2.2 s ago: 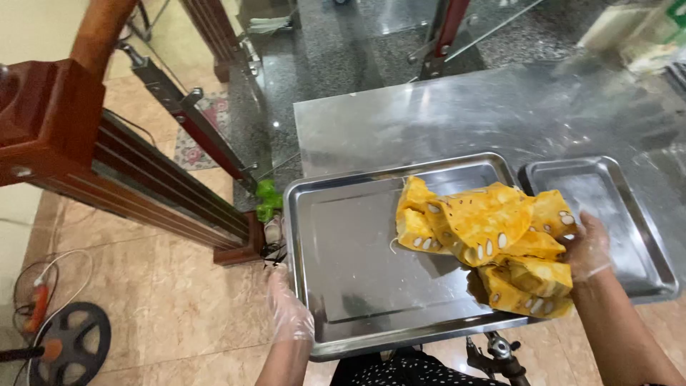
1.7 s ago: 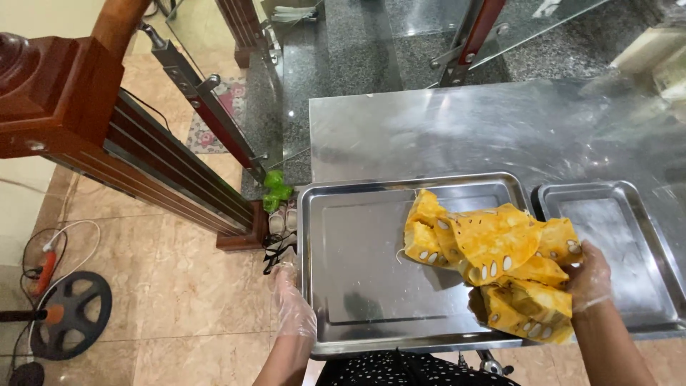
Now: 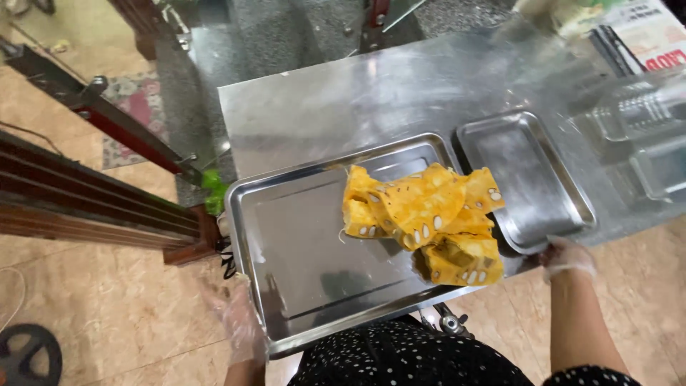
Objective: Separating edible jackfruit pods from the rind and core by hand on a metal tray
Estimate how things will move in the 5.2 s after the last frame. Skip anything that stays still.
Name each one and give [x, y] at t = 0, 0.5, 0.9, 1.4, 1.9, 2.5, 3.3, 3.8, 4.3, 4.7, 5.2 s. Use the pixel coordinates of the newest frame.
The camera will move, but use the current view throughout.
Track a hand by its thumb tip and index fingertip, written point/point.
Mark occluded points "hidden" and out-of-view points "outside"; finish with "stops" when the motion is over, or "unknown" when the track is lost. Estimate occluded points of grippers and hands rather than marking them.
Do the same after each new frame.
large rounded jackfruit wedge: [423, 206] [423, 206] [423, 206] [423, 206] [426, 208] [333, 225] [263, 205] [255, 210] stops
jackfruit chunk with pods: [364, 205] [364, 205] [364, 205] [364, 205] [364, 205] [360, 207] [354, 209] [335, 217] [338, 218] [341, 221] [325, 227]
left hand: [229, 279]/[210, 280] [234, 298]/[189, 292] [208, 293]/[224, 290] [339, 266]/[339, 254] [404, 213]/[406, 217] [315, 238]/[302, 226] [260, 217]/[243, 230] [278, 260]/[280, 261] [331, 214]/[314, 219] [341, 217]/[319, 214] [306, 213]/[315, 204]
right hand: [548, 232]/[552, 234] [585, 216]/[591, 209] [520, 167]/[537, 141] [433, 172]/[435, 146] [419, 177]/[420, 161] [344, 194]/[345, 179] [358, 226]/[367, 195] [395, 190]/[395, 172] [350, 185]/[356, 164] [351, 203]/[347, 164] [368, 167]/[366, 171]

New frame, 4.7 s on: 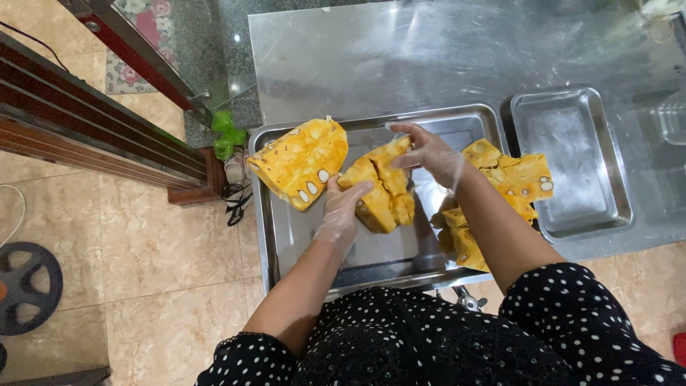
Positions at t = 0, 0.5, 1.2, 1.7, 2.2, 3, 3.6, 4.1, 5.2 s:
jackfruit chunk with pods: [379, 186] [362, 189] [345, 173] [345, 157] [338, 163] [337, 157] [340, 159] [338, 153] [342, 188]
small jackfruit pod: hidden hidden hidden hidden [377, 186] [333, 244] stops
small jackfruit pod: hidden hidden hidden hidden hidden hidden [390, 184] [353, 220] [353, 220]
left hand: [380, 181]/[351, 173] [342, 171]/[350, 162] [319, 156]/[328, 147] [326, 145]/[311, 144] [311, 144]/[324, 147] [320, 137]/[309, 147] [327, 152]/[319, 142] [342, 157]/[309, 152] [325, 165]/[341, 168]
right hand: [392, 167]/[391, 124] [414, 130]/[408, 134] [393, 196]/[383, 177] [370, 185]/[381, 139] [389, 192]/[375, 153] [359, 176]/[364, 134] [389, 170]/[373, 166] [364, 181]/[373, 124] [400, 180]/[384, 163]

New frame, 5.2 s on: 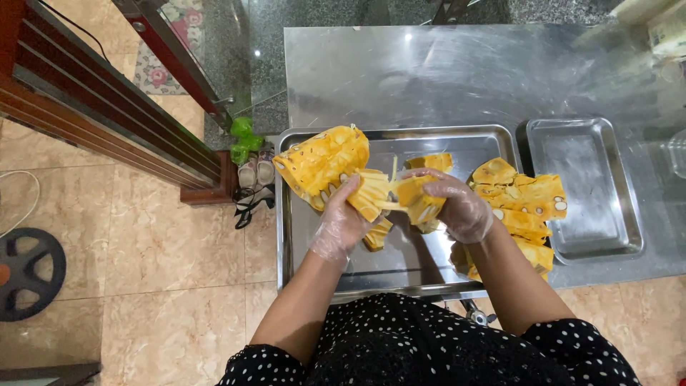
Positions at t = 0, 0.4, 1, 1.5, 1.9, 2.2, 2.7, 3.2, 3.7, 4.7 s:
jackfruit chunk with pods: [368, 193] [351, 181] [366, 168] [381, 168] [375, 179] [355, 179] [339, 183] [359, 182] [366, 187] [369, 189]
ribbed jackfruit pod cluster: [419, 198] [413, 219] [403, 226] stops
jackfruit pod with fibres: hidden hidden hidden hidden hidden [392, 186] [467, 171] [407, 199] stops
left hand: [352, 170]/[365, 175] [326, 156]/[349, 164] [353, 153]/[360, 150] [380, 171]/[358, 155] [373, 169]/[367, 156] [340, 160]/[357, 169] [328, 156]/[351, 162] [351, 175]/[351, 136] [375, 204]/[364, 137] [384, 207]/[372, 138]
right hand: [424, 190]/[408, 174] [410, 216]/[410, 197] [384, 190]/[391, 171] [372, 194]/[390, 156] [381, 194]/[391, 163] [403, 193]/[392, 164] [478, 171]/[450, 152] [407, 189]/[407, 177] [386, 189]/[383, 182] [390, 193]/[385, 184]

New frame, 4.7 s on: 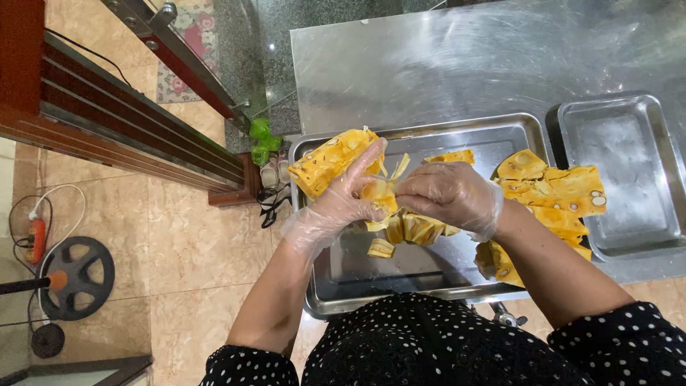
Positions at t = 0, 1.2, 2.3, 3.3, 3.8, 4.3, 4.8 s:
jackfruit chunk with pods: [378, 197] [380, 193] [381, 208] [381, 198] [388, 208] [391, 209] [392, 193]
left hand: [395, 217]/[379, 144] [396, 209]/[372, 138] [379, 208]/[376, 144] [375, 211]/[368, 139] [384, 209]/[387, 140] [387, 210]/[391, 148] [400, 218]/[375, 131]
right hand: [400, 200]/[395, 192] [404, 190]/[404, 191] [397, 201]/[394, 196] [442, 165]/[437, 145] [403, 206]/[400, 199] [406, 201]/[405, 199] [420, 169]/[422, 172]

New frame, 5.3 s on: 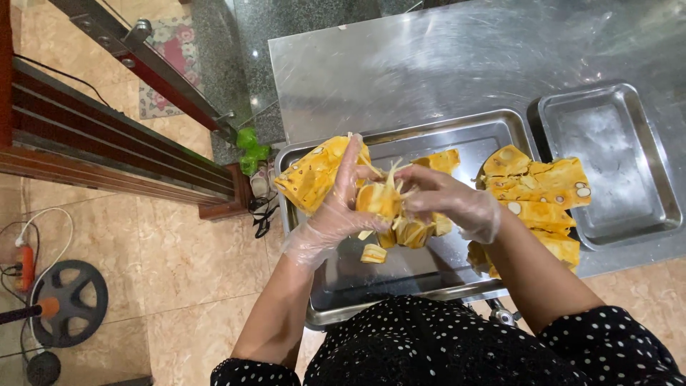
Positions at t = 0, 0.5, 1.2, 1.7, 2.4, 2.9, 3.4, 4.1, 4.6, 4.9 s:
jackfruit chunk with pods: [377, 202] [377, 207] [381, 201] [370, 199] [343, 194] [359, 195] [374, 203] [363, 190] [376, 183] [373, 181]
left hand: [388, 226]/[352, 142] [391, 232]/[356, 144] [402, 214]/[382, 171] [380, 200]/[365, 164] [326, 186]/[348, 180] [342, 184]/[364, 181] [362, 186]/[372, 180] [341, 179]/[357, 176] [362, 175]/[359, 170] [358, 174]/[355, 167]
right hand: [404, 200]/[393, 186] [396, 183]/[391, 168] [392, 193]/[399, 185] [406, 182]/[413, 176] [433, 187]/[449, 137] [414, 189]/[405, 172] [395, 200]/[387, 184] [439, 205]/[409, 163] [392, 200]/[399, 145] [384, 202]/[393, 143]

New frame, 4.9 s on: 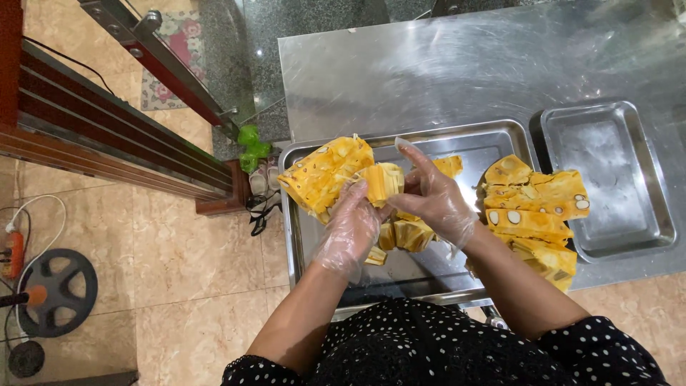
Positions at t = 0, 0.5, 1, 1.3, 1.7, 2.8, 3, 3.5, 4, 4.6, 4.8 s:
jackfruit chunk with pods: [381, 183] [382, 183] [381, 181] [380, 181] [382, 180] [385, 201] [382, 212] [380, 188] [380, 188] [381, 190] [383, 194]
left hand: [366, 176]/[363, 169] [367, 181]/[361, 171] [364, 176]/[361, 168] [363, 177]/[364, 170] [365, 174]/[366, 170] [372, 183]/[388, 188] [374, 190]/[393, 196] [362, 180]/[380, 179] [364, 183]/[369, 168] [363, 187]/[374, 163] [353, 181]/[378, 177]
right hand: [391, 205]/[402, 147] [399, 200]/[402, 146] [395, 200]/[397, 157] [391, 194]/[391, 188] [395, 196]/[398, 184] [415, 182]/[411, 172] [408, 189]/[407, 182] [397, 205]/[401, 197] [395, 206]/[400, 199] [402, 201]/[405, 198] [408, 190]/[412, 186]

